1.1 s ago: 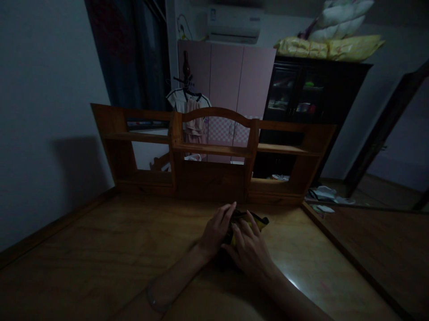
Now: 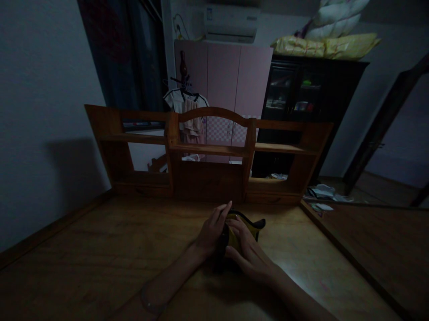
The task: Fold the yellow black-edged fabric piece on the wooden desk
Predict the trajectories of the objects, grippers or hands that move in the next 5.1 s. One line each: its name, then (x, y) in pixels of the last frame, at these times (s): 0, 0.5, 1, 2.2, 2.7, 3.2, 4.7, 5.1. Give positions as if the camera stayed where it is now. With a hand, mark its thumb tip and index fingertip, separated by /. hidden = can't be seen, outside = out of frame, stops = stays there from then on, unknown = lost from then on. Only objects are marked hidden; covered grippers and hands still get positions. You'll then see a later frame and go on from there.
left hand: (225, 225)/(230, 205) (225, 224)/(230, 204) (229, 225)/(229, 202) (227, 225)/(230, 204) (227, 226)/(232, 204) (225, 226)/(231, 203) (233, 231)/(231, 204) (232, 229)/(232, 205)
right hand: (230, 249)/(228, 224) (226, 240)/(226, 214) (230, 240)/(229, 223) (231, 240)/(230, 227) (229, 241)/(225, 220) (241, 251)/(231, 220) (242, 246)/(231, 227) (240, 244)/(231, 227)

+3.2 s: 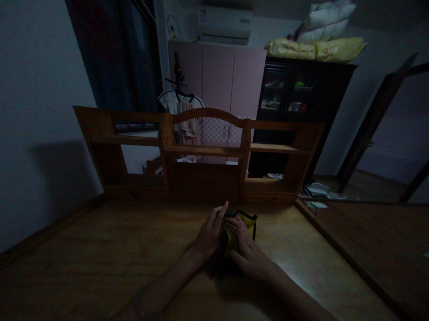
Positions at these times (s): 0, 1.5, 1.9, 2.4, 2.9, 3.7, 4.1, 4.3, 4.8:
left hand: (221, 228)/(226, 205) (229, 233)/(226, 205) (228, 231)/(228, 206) (226, 231)/(228, 206) (226, 230)/(228, 207) (223, 228)/(229, 207) (222, 229)/(227, 205) (226, 233)/(227, 205) (229, 235)/(229, 206)
right hand: (237, 252)/(227, 222) (238, 247)/(227, 229) (236, 246)/(227, 229) (236, 246)/(228, 229) (238, 249)/(225, 231) (232, 249)/(223, 220) (234, 250)/(225, 229) (239, 249)/(228, 233) (240, 245)/(233, 233)

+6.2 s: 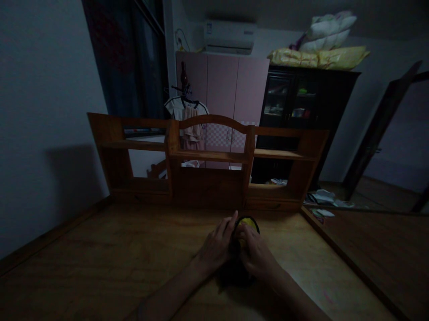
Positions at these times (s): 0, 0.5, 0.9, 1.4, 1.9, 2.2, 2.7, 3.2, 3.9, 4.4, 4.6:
right hand: (246, 251)/(235, 236) (240, 256)/(228, 230) (243, 257)/(232, 233) (242, 254)/(230, 236) (243, 253)/(232, 228) stops

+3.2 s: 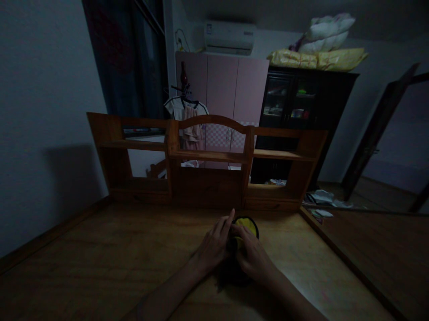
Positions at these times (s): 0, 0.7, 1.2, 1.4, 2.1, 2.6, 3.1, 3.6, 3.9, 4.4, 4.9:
right hand: (243, 254)/(232, 227) (243, 254)/(231, 227) (242, 252)/(231, 227) (242, 252)/(230, 228) (244, 253)/(231, 227) (243, 253)/(233, 235) (243, 252)/(232, 237) (243, 253)/(232, 235) (243, 253)/(231, 239) stops

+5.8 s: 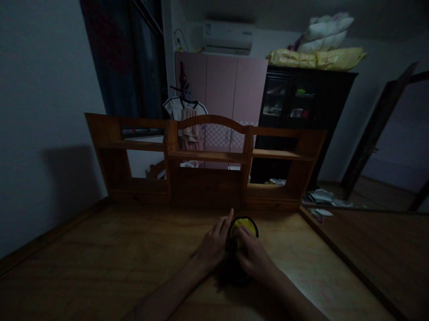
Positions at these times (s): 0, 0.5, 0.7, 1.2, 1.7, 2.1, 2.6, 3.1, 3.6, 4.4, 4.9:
left hand: (229, 240)/(232, 212) (229, 240)/(232, 212) (229, 240)/(232, 212) (229, 240)/(232, 212) (229, 240)/(232, 212) (229, 237)/(230, 212) (227, 234)/(224, 210) (226, 234)/(226, 211) (228, 234)/(226, 210) (224, 230)/(224, 208) (223, 230)/(226, 209)
right hand: (243, 253)/(232, 241) (242, 252)/(231, 239) (242, 251)/(232, 239) (242, 251)/(231, 239) (242, 252)/(231, 239) (240, 253)/(228, 235) (244, 256)/(230, 234) (240, 260)/(229, 227) (241, 254)/(232, 222) (239, 253)/(231, 226) (238, 254)/(228, 225)

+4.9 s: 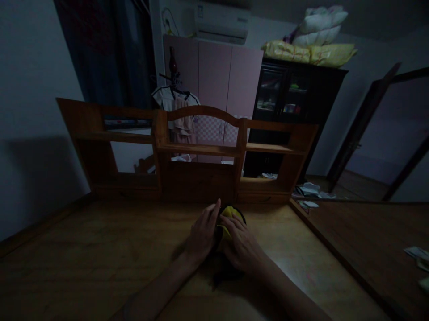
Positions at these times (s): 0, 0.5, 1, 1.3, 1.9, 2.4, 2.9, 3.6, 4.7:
left hand: (215, 223)/(218, 202) (225, 234)/(226, 206) (228, 237)/(220, 204) (223, 232)/(218, 202) (223, 231)/(218, 201) (228, 237)/(221, 203) (223, 234)/(219, 202) (225, 232)/(218, 201) (226, 239)/(224, 205)
right hand: (229, 247)/(220, 219) (237, 236)/(223, 224) (235, 232)/(223, 215) (231, 234)/(219, 217) (236, 229)/(225, 216) (233, 237)/(220, 221) (235, 241)/(220, 225) (235, 243)/(222, 221) (232, 238)/(219, 235)

